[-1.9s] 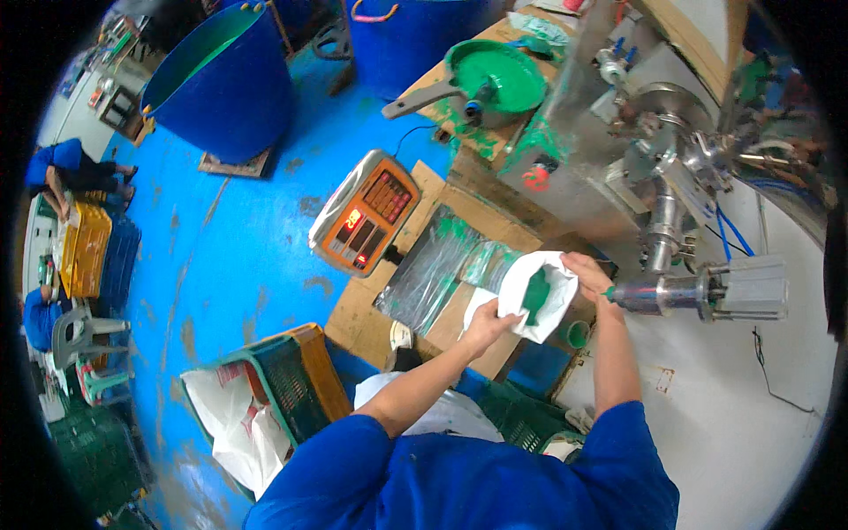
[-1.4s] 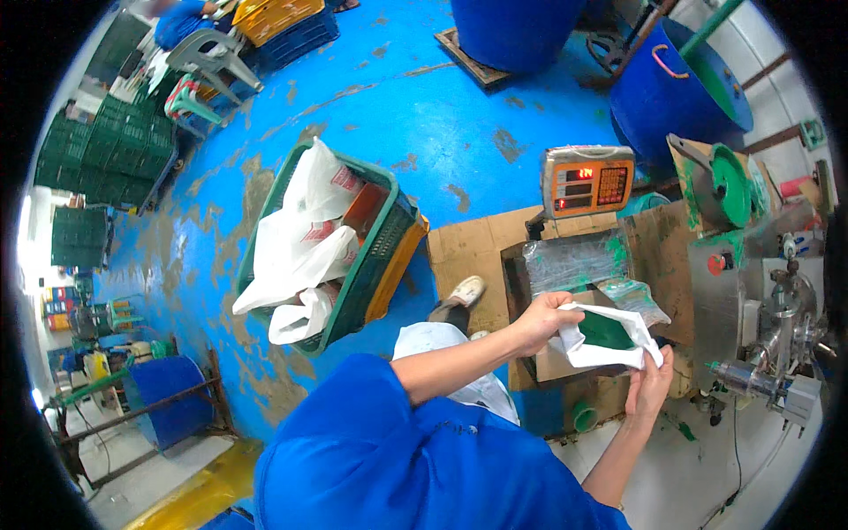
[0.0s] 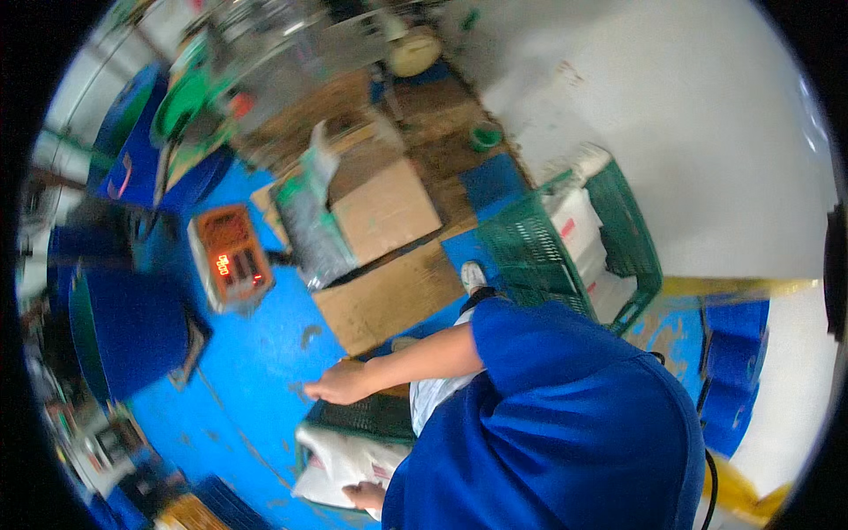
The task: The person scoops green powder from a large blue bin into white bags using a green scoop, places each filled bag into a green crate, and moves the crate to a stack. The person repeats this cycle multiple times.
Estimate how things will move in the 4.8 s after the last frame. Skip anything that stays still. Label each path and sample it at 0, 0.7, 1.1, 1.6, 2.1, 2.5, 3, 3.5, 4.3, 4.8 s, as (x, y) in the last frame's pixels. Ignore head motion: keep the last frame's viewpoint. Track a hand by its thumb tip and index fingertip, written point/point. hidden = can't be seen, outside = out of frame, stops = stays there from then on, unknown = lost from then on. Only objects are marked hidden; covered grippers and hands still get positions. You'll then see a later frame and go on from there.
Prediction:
white bag: hidden (578, 216) (490, 207) (353, 157) (355, 157) (353, 150) (355, 154) (355, 154) hidden hidden
green crate of white bags: (351, 450) (351, 450) (351, 450) (351, 450) (351, 450) (351, 450) (351, 450) (351, 450) (394, 479) outside
left hand: (356, 485)/(354, 487) (425, 303)/(418, 299) (422, 218)/(434, 220) (304, 159)/(315, 172) (310, 171)/(309, 185) (295, 179)/(308, 187) (306, 203)/(311, 211) (383, 398)/(393, 380) (451, 408)/(436, 397) (486, 479)/(478, 473)
right hand: (324, 403)/(322, 400) (579, 227)/(582, 222) (441, 212)/(437, 227) (373, 118)/(381, 130) (375, 116)/(385, 125) (381, 117)/(388, 128) (383, 115)/(389, 128) (422, 119)/(419, 132) (317, 442)/(309, 436) (345, 496)/(341, 490)

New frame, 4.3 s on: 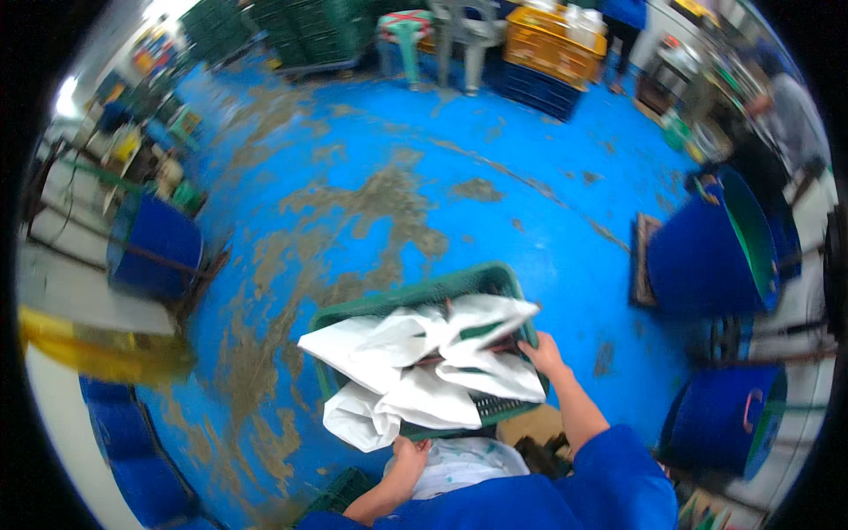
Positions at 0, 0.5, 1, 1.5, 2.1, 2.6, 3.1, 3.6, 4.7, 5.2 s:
green crate of white bags: (424, 355) (370, 290) (271, 162) (235, 109) (229, 82) (229, 63) (238, 45) (248, 44) hidden hidden
green crate with cardboard dividers: hidden hidden hidden hidden (317, 9) (317, 9) (317, 9) (317, 9) (261, 93) (242, 121)
left hand: (394, 429)/(412, 428) (317, 358)/(329, 362) (263, 215)/(262, 223) (230, 143)/(223, 149) (216, 104)/(212, 108) (213, 83)/(210, 86) (229, 63)/(223, 69) (225, 61)/(220, 62) (250, 50)/(258, 48) (238, 75)/(245, 74)
right hand: (519, 346)/(527, 339) (468, 289)/(475, 295) (325, 173)/(337, 179) (275, 98)/(291, 92) (261, 76)/(269, 75) (250, 65)/(256, 64) (249, 48)/(254, 49) (290, 15)/(293, 9) (216, 80)/(217, 76) (207, 108)/(204, 114)

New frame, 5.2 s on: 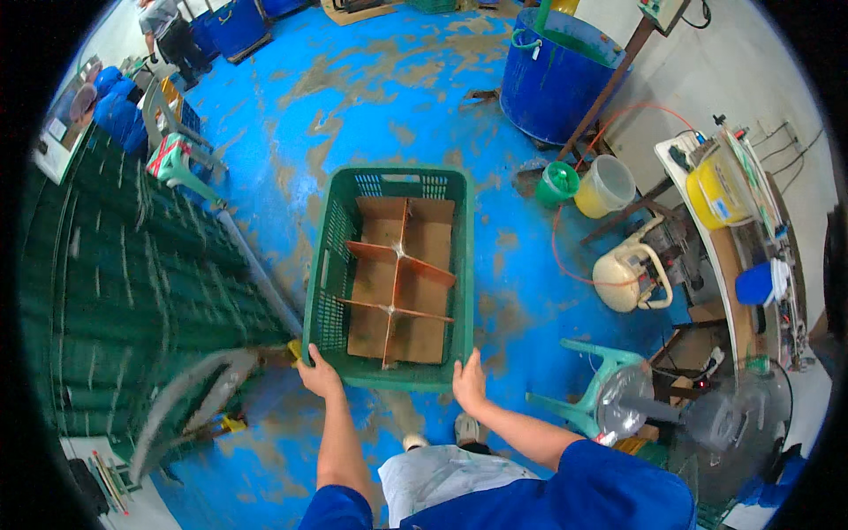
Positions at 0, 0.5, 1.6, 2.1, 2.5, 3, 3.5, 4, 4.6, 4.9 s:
green crate with cardboard dividers: (391, 276) (393, 128) (362, 16) (346, 2) (346, 2) (344, 5) outside stops
left hand: (311, 346)/(303, 358) (333, 138)/(324, 160) (343, 10)/(339, 20) outside/(345, 3) outside/(353, 0) outside outside outside outside outside
right hand: (459, 363)/(475, 348) (454, 139)/(462, 134) outside outside outside outside outside outside outside outside

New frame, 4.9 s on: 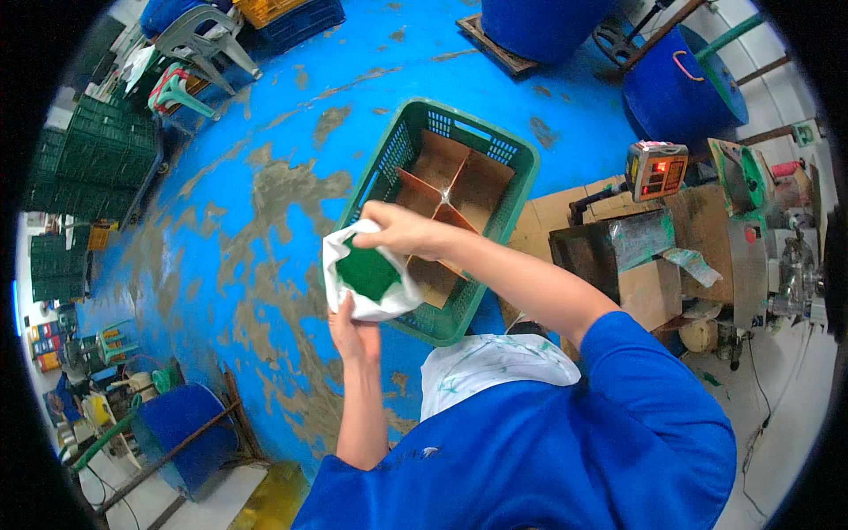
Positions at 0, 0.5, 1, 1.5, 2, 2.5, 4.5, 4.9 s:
white bag: (370, 273) (352, 269) (380, 271) stops
white bag: hidden hidden hidden (564, 460) (665, 335) (687, 292) (699, 300) (699, 300)
green crate with cardboard dividers: (437, 219) (437, 219) (449, 217) (484, 199) stops
off-white rag: (624, 452) (624, 452) (624, 452) (624, 452) (624, 452) (624, 452) (620, 464) (628, 475)
left hand: (349, 296)/(341, 277) (316, 291)/(305, 293) (450, 180)/(465, 154) (609, 350)/(612, 344) (672, 300)/(664, 307) (691, 256)/(686, 253) (614, 427)/(606, 420) (614, 441)/(619, 434)
right hand: (356, 246)/(362, 236) (391, 219)/(397, 215) (629, 415)/(626, 411) (564, 470)/(565, 463) (676, 317)/(663, 312) (696, 313)/(684, 314) (618, 455)/(620, 460) (618, 456)/(620, 460)

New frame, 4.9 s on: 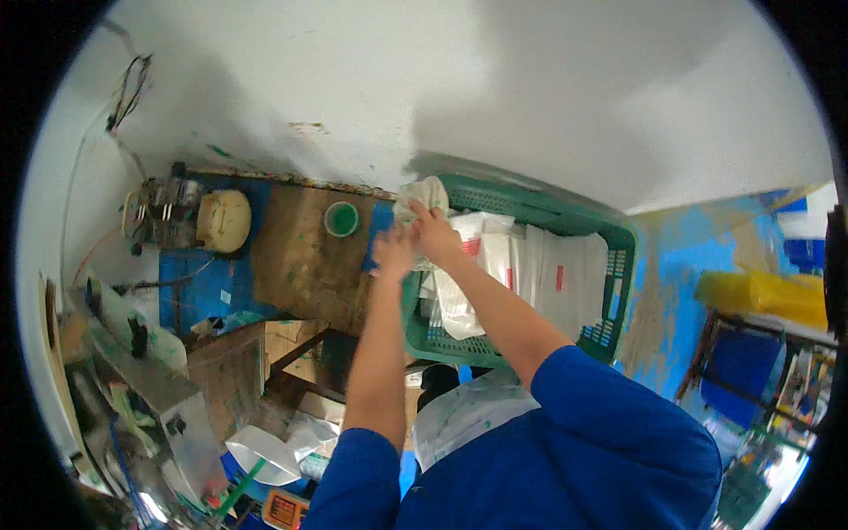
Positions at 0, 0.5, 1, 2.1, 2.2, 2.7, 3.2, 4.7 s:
white bag: (269, 453) (269, 453) (269, 453) (269, 453) (269, 453) (266, 453) outside outside
left hand: (410, 236)/(394, 226) (377, 343)/(353, 327) (380, 434)/(344, 430) (386, 458)/(374, 455) (372, 463)/(371, 458) (287, 445)/(288, 436) (330, 522)/(330, 521) outside
right hand: (417, 225)/(414, 203) (433, 212)/(419, 184) (306, 436)/(315, 453) (280, 409)/(288, 405) (262, 384)/(269, 377) (246, 387)/(253, 380) (275, 501)/(270, 500) outside

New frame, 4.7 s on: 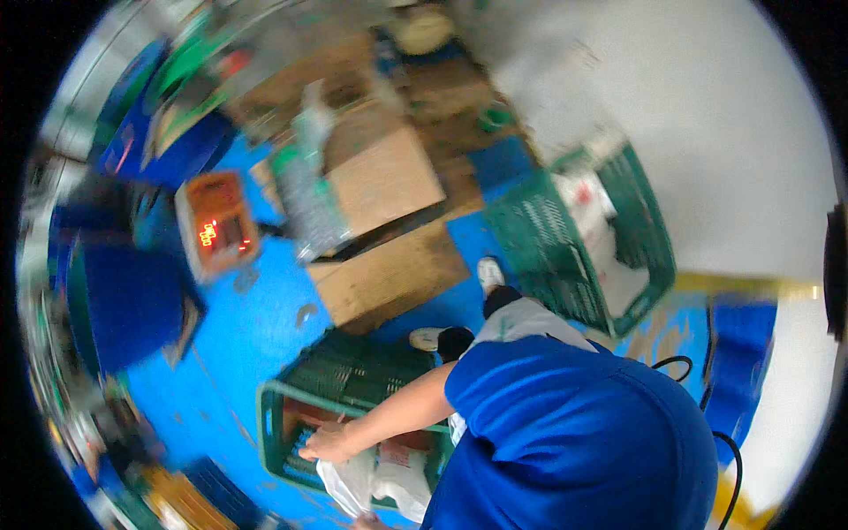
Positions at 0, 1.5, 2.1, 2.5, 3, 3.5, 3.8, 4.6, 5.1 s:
white bag: hidden (585, 224) (349, 131) (349, 124) (342, 117) stops
white bag: hidden hidden hidden hidden hidden hidden (592, 174) (576, 195) (638, 203)
left hand: (342, 506)/(340, 513) (450, 216)/(438, 218) (317, 125)/(334, 140) (301, 125)/(299, 146) (356, 139)/(361, 118) (360, 247)/(354, 245) (359, 253)/(354, 248) (415, 257)/(409, 255) (423, 256)/(415, 258)
right hand: (329, 456)/(317, 454) (602, 216)/(603, 218) (354, 100)/(359, 118) (379, 87)/(388, 101) (364, 77)/(369, 88) (363, 77)/(354, 92) (463, 103)/(451, 108) (549, 209)/(552, 215) (623, 234)/(627, 238)

